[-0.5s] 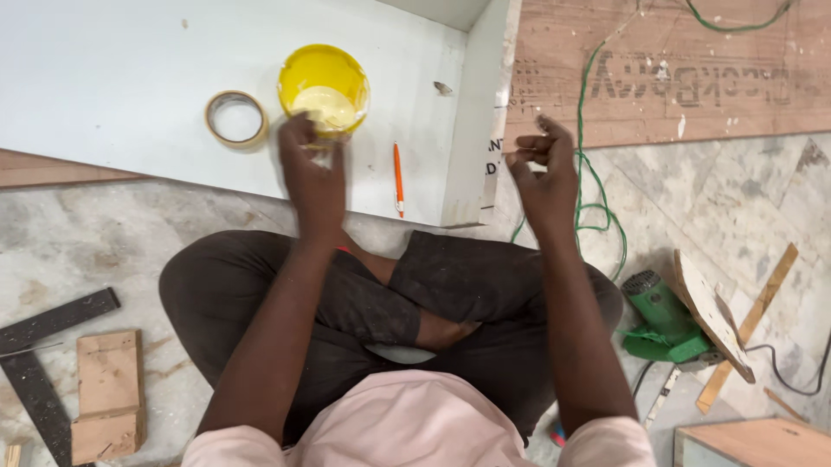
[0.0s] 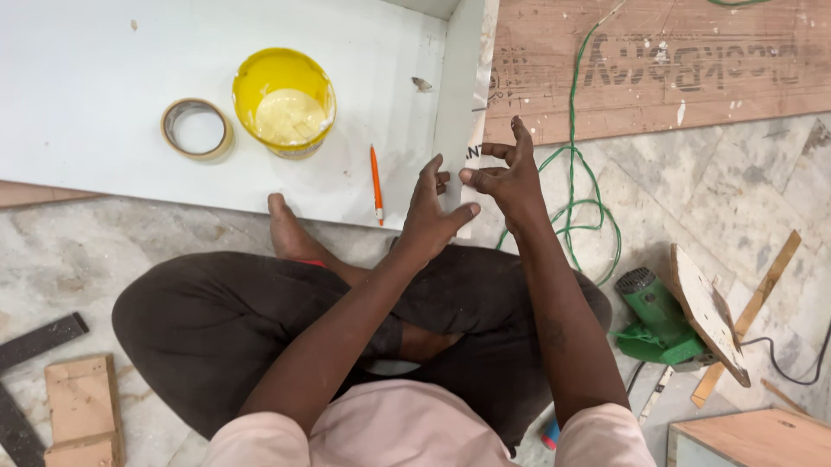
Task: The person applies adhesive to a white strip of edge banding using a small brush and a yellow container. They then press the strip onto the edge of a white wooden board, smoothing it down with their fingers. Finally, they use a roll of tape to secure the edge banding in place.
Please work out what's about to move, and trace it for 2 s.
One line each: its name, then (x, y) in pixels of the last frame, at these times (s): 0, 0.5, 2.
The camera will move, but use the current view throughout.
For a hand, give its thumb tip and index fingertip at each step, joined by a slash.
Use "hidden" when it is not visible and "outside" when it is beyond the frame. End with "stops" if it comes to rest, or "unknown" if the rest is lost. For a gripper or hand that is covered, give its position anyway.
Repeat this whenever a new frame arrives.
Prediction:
left hand: (477, 208)/(436, 157) (479, 214)/(441, 163) (479, 212)/(458, 161)
right hand: (465, 171)/(519, 120) (486, 62)/(544, 30) (490, 24)/outside

